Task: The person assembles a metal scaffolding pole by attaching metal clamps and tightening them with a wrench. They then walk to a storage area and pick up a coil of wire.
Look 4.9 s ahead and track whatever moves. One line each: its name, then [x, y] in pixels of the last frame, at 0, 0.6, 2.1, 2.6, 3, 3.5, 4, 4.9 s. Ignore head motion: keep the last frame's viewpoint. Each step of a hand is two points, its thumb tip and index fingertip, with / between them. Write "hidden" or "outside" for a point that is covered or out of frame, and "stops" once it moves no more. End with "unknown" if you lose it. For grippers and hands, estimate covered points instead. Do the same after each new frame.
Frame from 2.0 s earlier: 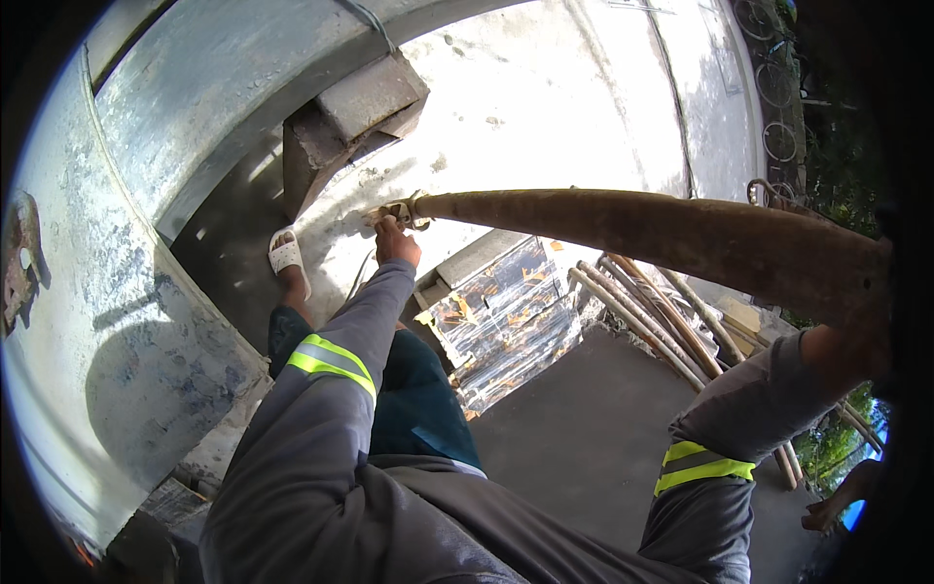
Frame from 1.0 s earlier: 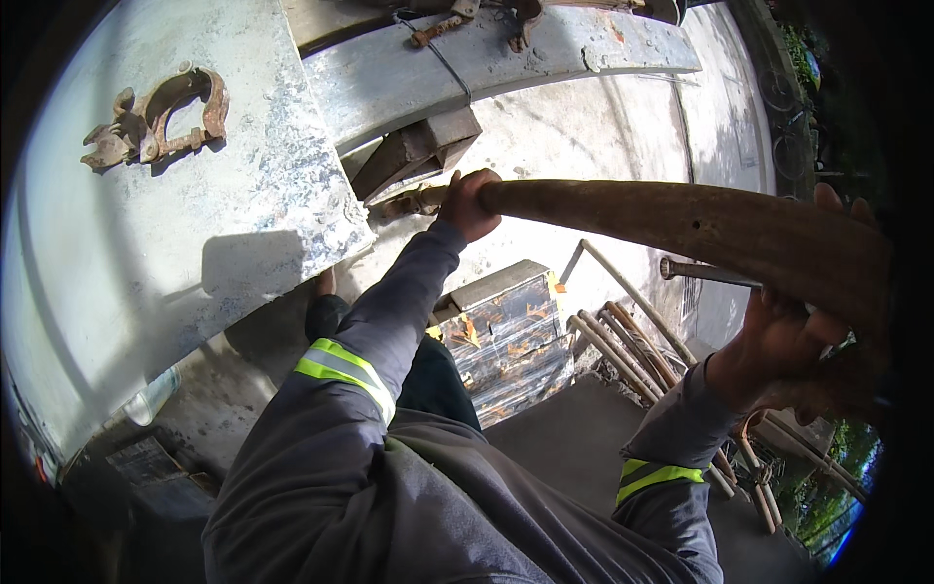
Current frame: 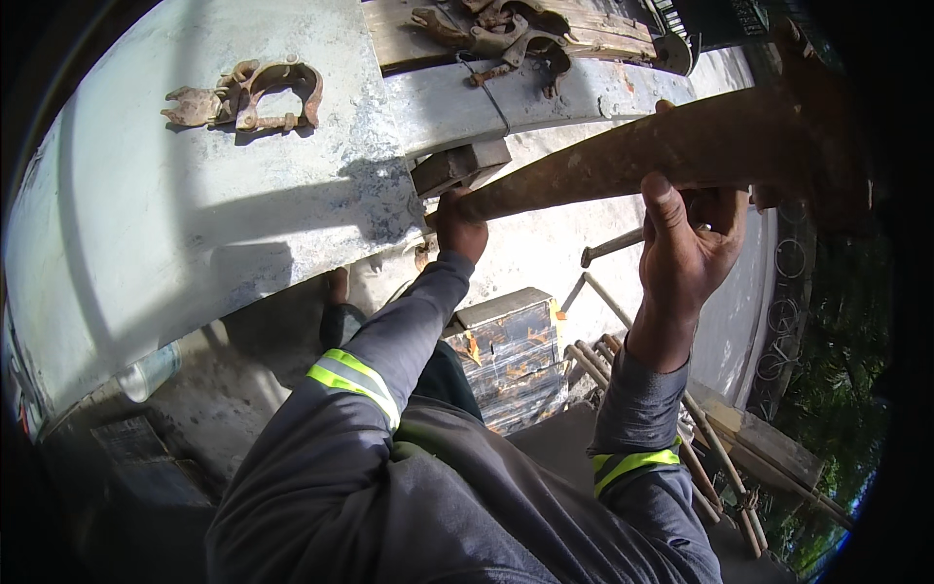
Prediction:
rusty scaffolding pole with clamps attached: [598, 166] [616, 183] [49, 289] [62, 263] [75, 274] [148, 314] [142, 233] [160, 210]
silver combination wrench: [642, 235] [627, 286] hidden [479, 356] [433, 373] [357, 396] [382, 332] [382, 388]
left hand: [480, 207]/[472, 194] [516, 230]/[495, 190] unknown
right hand: [643, 177]/[690, 135] [630, 217]/[663, 175] [474, 337]/[483, 288] [501, 284]/[505, 281] [510, 346]/[500, 327] [506, 365]/[478, 348] [507, 213]/[484, 231] [404, 361]/[387, 352]

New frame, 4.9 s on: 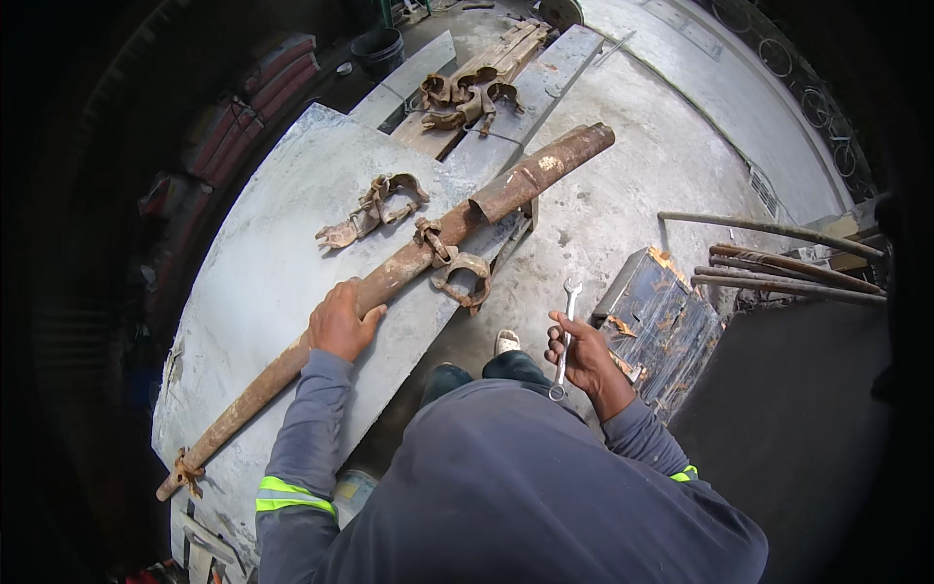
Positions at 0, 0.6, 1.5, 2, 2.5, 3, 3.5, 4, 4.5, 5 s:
rusty scaffolding pole with clamps attached: [347, 312] [328, 336] [329, 342] [329, 341] [327, 343] [335, 340] [339, 344] [345, 337] stops
silver combination wrench: [565, 339] [453, 196] [433, 202] [471, 187] [466, 199] [474, 192] [481, 190] [480, 197] [475, 191] [469, 142]
left hand: [382, 309]/[355, 284] [387, 306]/[363, 287] [395, 305]/[374, 289] [394, 305]/[372, 287] [394, 307]/[373, 288] [393, 310]/[370, 280] [395, 319]/[370, 289] [391, 324]/[366, 291] stops
right hand: [566, 308]/[553, 315] [488, 186]/[498, 184] [462, 196]/[467, 193] [499, 171]/[487, 173] [491, 192]/[492, 194] [476, 187]/[503, 176] [489, 176]/[508, 169] [480, 188]/[504, 186] [473, 178]/[513, 170] [490, 125]/[490, 128]

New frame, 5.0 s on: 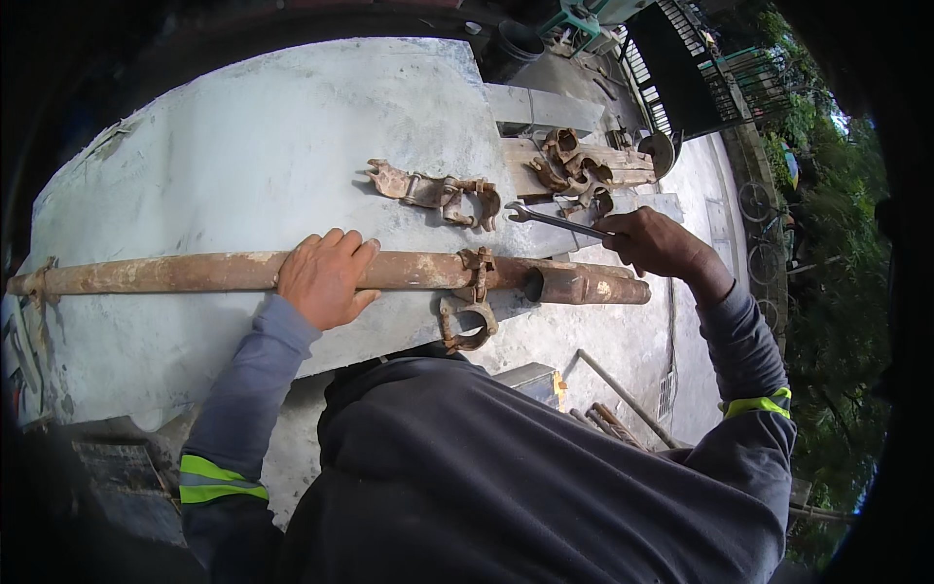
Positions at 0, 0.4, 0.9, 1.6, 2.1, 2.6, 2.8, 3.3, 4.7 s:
rusty scaffolding pole with clamps attached: [306, 272] [297, 266] [295, 265] [297, 264] [296, 266] [295, 275] [291, 276] [235, 257] [285, 269]
silver combination wrench: [572, 226] [555, 244] [523, 248] [515, 254] [533, 258] [547, 259] [536, 253] [548, 227] [564, 235]
left hand: [367, 294]/[361, 251] [346, 288]/[332, 255] [349, 282]/[335, 255] [351, 281]/[337, 253] [349, 284]/[336, 257] [338, 291]/[331, 256] [335, 292]/[330, 254] [356, 280]/[342, 250] [344, 285]/[334, 251]
right hand: [601, 235]/[595, 234] [613, 248]/[587, 245] [566, 253]/[562, 255] [545, 262]/[548, 262] [562, 271]/[575, 273] [568, 267]/[575, 256] [554, 259]/[557, 243] [561, 227]/[560, 221] [605, 255]/[588, 239]

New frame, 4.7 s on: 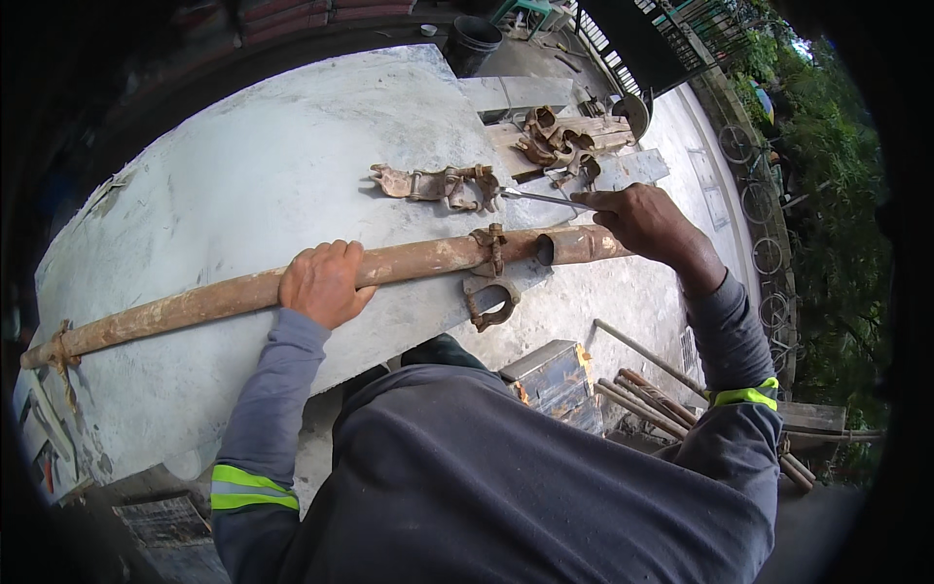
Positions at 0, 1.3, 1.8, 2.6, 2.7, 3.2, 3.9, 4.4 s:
silver combination wrench: [562, 201] [550, 209] [524, 223] [537, 181] [558, 206] [548, 206] [554, 217] [577, 220]
right hand: [603, 211]/[584, 200] [574, 203]/[581, 201] [539, 219]/[534, 214] [546, 192]/[538, 184] [577, 202]/[561, 200] [529, 218]/[535, 216] [560, 224]/[559, 224] [595, 222]/[562, 212]

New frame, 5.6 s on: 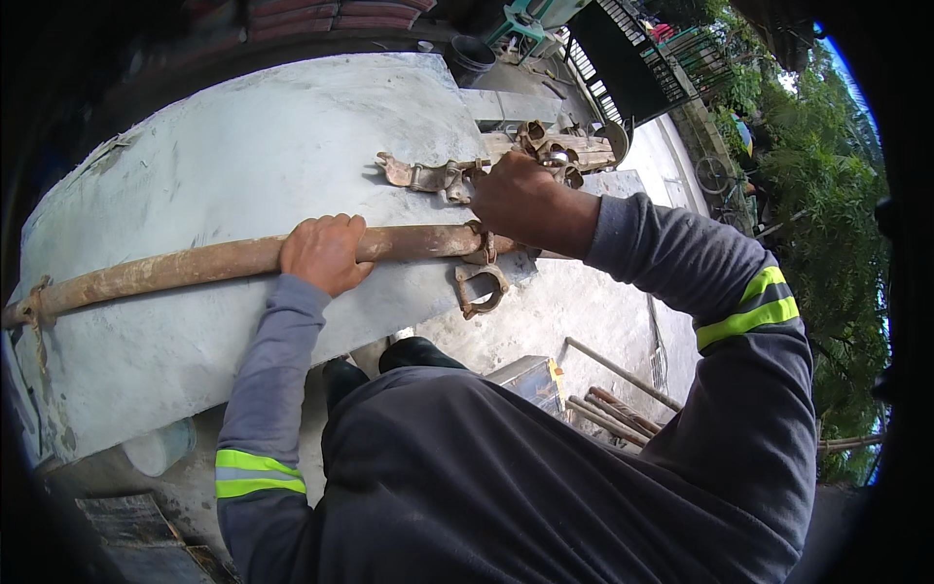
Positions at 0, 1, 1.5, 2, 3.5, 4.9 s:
rusty scaffolding pole with clamps attached: [306, 251] [314, 260] [303, 258] [244, 244] [237, 257] [312, 253]
silver combination wrench: [504, 175] [496, 221] [502, 215] hidden [456, 206] [529, 201]
right hand: [493, 211]/[495, 207] [506, 218]/[512, 218] [511, 223]/[510, 218] [487, 195]/[499, 202] [477, 214]/[488, 214] [540, 231]/[538, 226]

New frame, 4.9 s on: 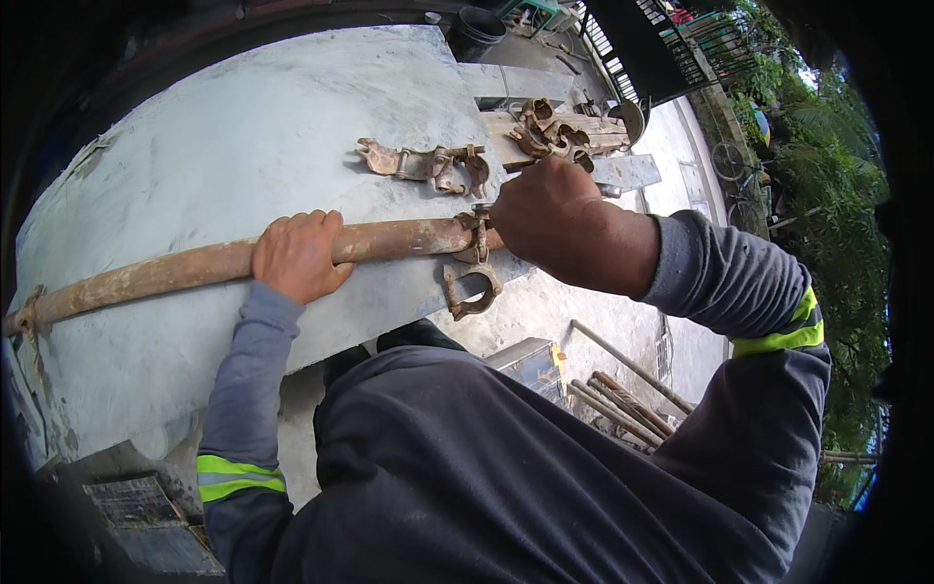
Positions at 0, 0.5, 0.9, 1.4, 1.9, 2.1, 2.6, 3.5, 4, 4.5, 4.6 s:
rusty scaffolding pole with clamps attached: [289, 251] [291, 251] [285, 255] [310, 242] [327, 240] [341, 238] [349, 242] [307, 248] [286, 250] [298, 249] [302, 249]
silver combination wrench: [525, 197] [533, 211] [504, 211] [509, 194] [577, 207] [582, 226] [575, 239] [542, 218] [475, 171] [532, 211] [528, 206]
left hand: [342, 262]/[328, 234] [345, 261]/[330, 236] [338, 270]/[327, 231] [436, 213]/[431, 209] [459, 213]/[443, 222] [468, 209]/[450, 219] [464, 219]/[455, 220] [430, 241]/[418, 199] [427, 254]/[418, 229] [431, 249]/[419, 223] [434, 238]/[423, 208]
right hand: [537, 232]/[536, 226] [562, 215]/[534, 200] [515, 206]/[505, 208] [527, 194]/[521, 191] [586, 221]/[582, 206] [590, 241]/[589, 232] [577, 257]/[577, 248] [567, 231]/[558, 220] [474, 221]/[481, 210] [557, 210]/[538, 203] [544, 200]/[533, 196]

